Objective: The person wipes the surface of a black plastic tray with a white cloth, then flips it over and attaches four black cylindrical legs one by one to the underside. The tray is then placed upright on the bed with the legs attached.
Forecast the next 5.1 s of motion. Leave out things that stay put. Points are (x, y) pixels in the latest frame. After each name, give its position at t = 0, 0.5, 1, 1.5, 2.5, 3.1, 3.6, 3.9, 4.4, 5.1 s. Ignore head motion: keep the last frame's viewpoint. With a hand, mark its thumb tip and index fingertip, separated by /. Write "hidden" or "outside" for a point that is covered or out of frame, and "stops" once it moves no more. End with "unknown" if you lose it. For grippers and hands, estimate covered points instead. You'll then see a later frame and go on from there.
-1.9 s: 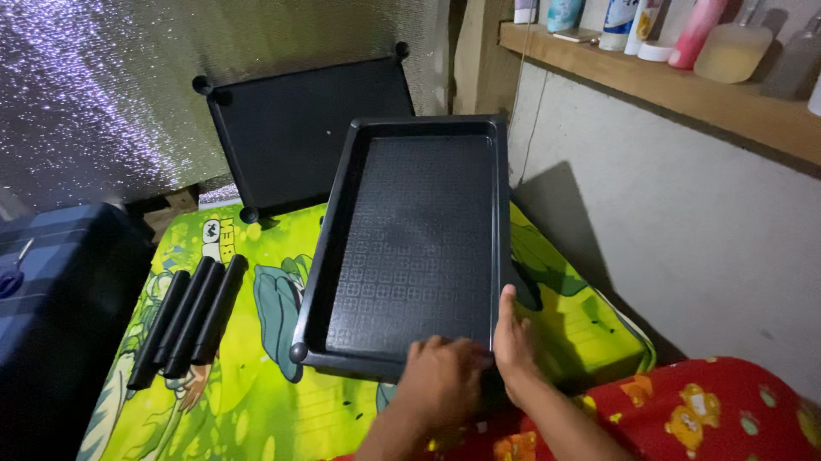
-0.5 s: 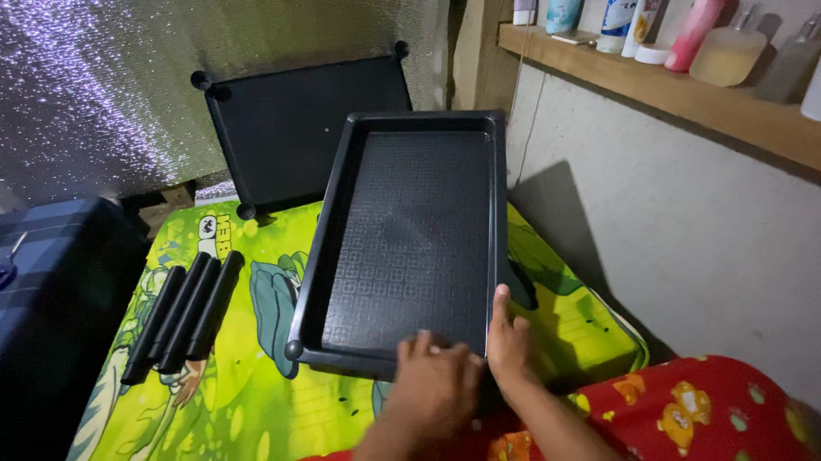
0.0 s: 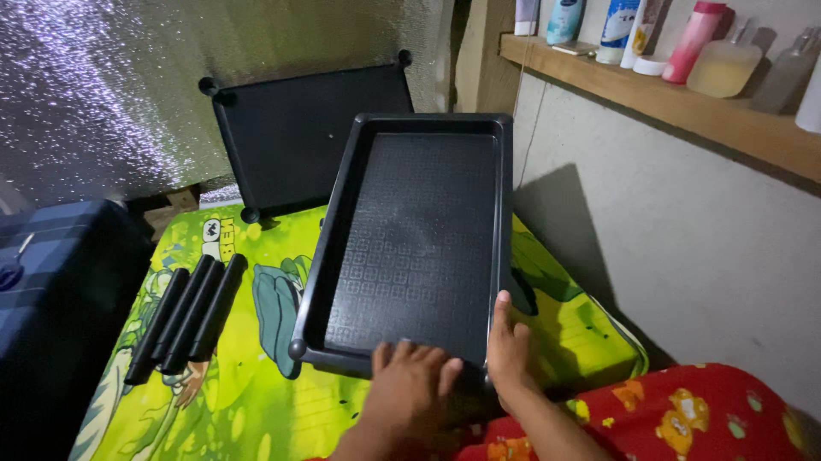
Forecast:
white cloth: hidden (310, 349) (395, 350) (365, 350) (431, 350) (306, 340) (370, 352) (423, 353) (306, 344) (394, 350)
left hand: (454, 368)/(445, 365) (367, 369)/(360, 353) (447, 375)/(438, 381) (411, 372)/(409, 366) (480, 389)/(478, 380) (356, 361)/(347, 362) (427, 367)/(410, 374) (470, 384)/(464, 378) (354, 352)/(345, 363) (436, 381)/(430, 381)

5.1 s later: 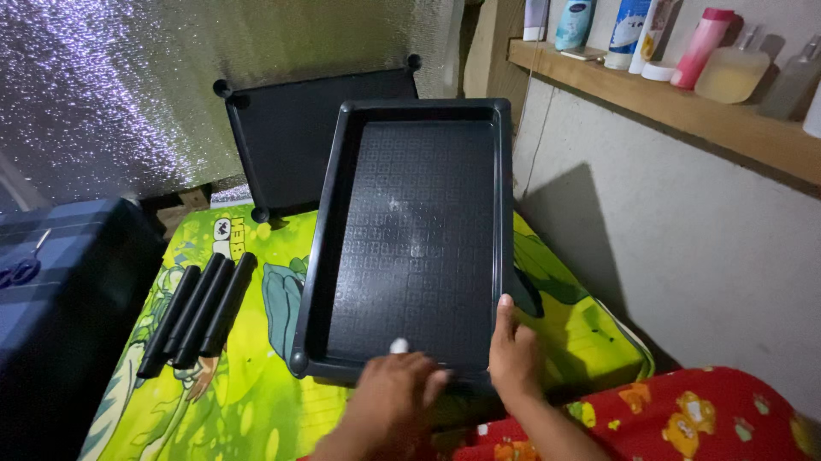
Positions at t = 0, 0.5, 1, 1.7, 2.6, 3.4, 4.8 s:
black plastic tray: (413, 230) (413, 230) (414, 236) (413, 231) (423, 227) (390, 302) (373, 306)
white cloth: (399, 347) (326, 341) (450, 356) (325, 345) (324, 313) (279, 344) (430, 360)
left hand: (440, 377)/(434, 378) (376, 355)/(364, 365) (495, 387)/(491, 381) (365, 373)/(356, 370) (330, 320)/(326, 304) (277, 343)/(268, 346) (419, 317)/(425, 332)
right hand: (505, 298)/(491, 349) (504, 300)/(492, 349) (507, 301)/(497, 333) (502, 301)/(491, 348) (518, 281)/(508, 315) (499, 308)/(516, 335) (422, 333)/(420, 324)

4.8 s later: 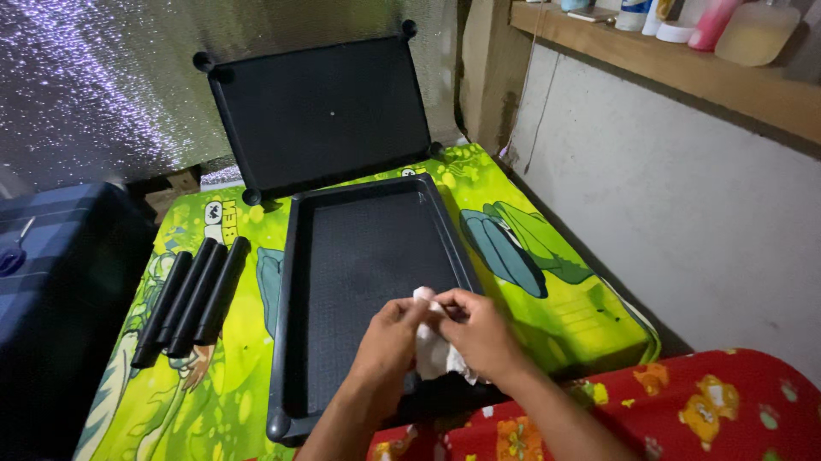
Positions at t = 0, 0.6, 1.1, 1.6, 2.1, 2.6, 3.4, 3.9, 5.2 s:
white cloth: (435, 343) (449, 331) (438, 328) (457, 327) (449, 260) (451, 322) (379, 298) (436, 306) (443, 296)
left hand: (422, 299)/(429, 314) (430, 325)/(423, 311) (427, 325)/(427, 323) (438, 353)/(452, 327) (451, 291)/(458, 276) (447, 352)/(457, 342) (399, 312)/(396, 297) (444, 324)/(445, 308) (465, 320)/(470, 317)
right hand: (425, 315)/(423, 305) (440, 298)/(440, 288) (468, 292)/(469, 278) (485, 285)/(484, 273) (485, 290)/(484, 267) stops

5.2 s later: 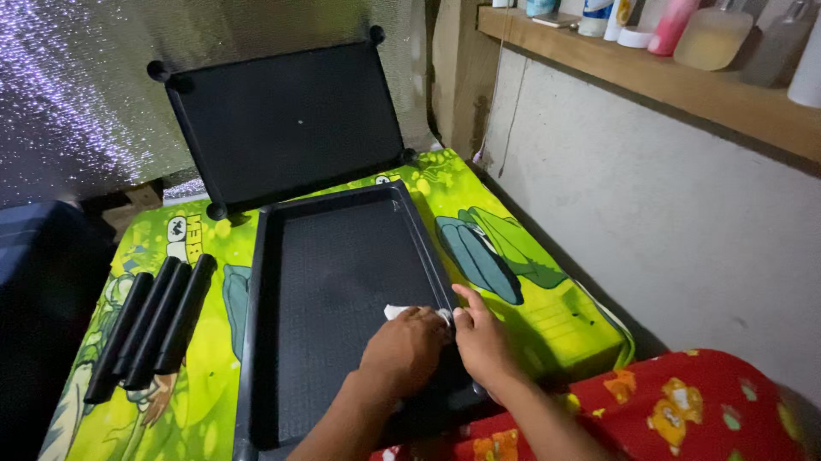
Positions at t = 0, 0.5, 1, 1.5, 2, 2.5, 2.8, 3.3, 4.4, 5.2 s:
white cloth: (413, 315) (407, 276) (415, 300) (424, 343) (385, 286) (316, 337) (295, 310) (354, 285) (316, 313) (428, 346)
left hand: (436, 340)/(441, 336) (422, 301)/(426, 284) (435, 331)/(440, 326) (442, 382)/(453, 370) (407, 312)/(397, 294) (355, 357)/(323, 367) (335, 330)/(295, 327) (374, 308)/(378, 290) (326, 341)/(333, 313) (444, 368)/(453, 357)

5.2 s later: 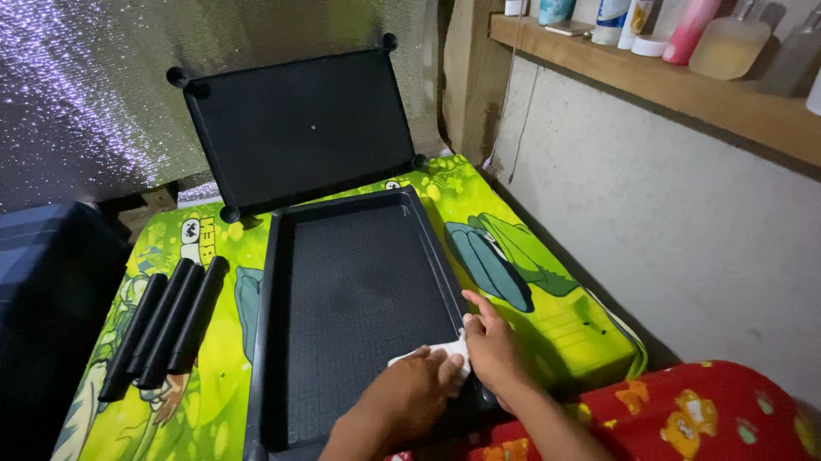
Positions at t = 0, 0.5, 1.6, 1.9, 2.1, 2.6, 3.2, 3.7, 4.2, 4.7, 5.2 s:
white cloth: (439, 353) (334, 335) (443, 353) (388, 335) (342, 328) (341, 344) (310, 329) (440, 343) (348, 343) (361, 317) (396, 325)
left hand: (455, 376)/(464, 365) (340, 373)/(338, 348) (455, 398)/(459, 382) (385, 357)/(384, 341) (345, 351)/(341, 338) (372, 368)/(351, 355) (335, 352)/(316, 344) (463, 378)/(464, 369) (361, 390)/(364, 368) (397, 344)/(368, 317) (420, 362)/(412, 337)

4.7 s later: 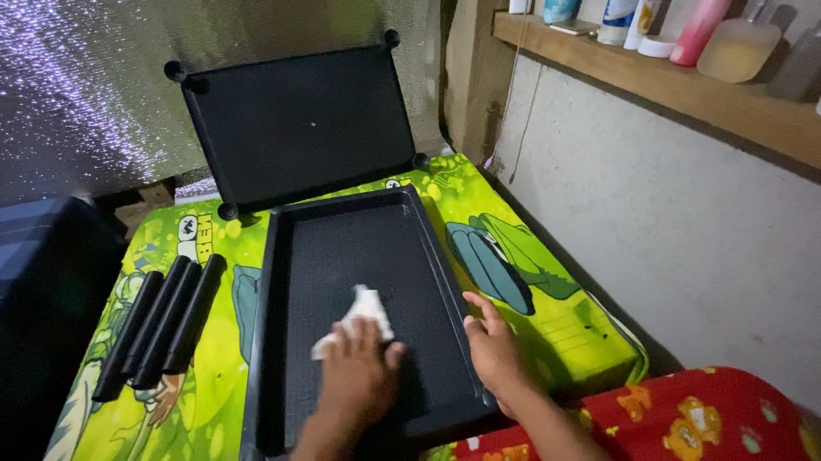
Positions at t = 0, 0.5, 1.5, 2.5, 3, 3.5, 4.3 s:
white cloth: (361, 318) (396, 327) (415, 323) (319, 347) (361, 322) (450, 344) (309, 327)
left hand: (396, 346)/(367, 318) (419, 365)/(411, 339) (452, 358)/(429, 334) (324, 378)/(317, 359) (352, 336)/(356, 332) (451, 375)/(452, 369) (319, 340)/(314, 339)

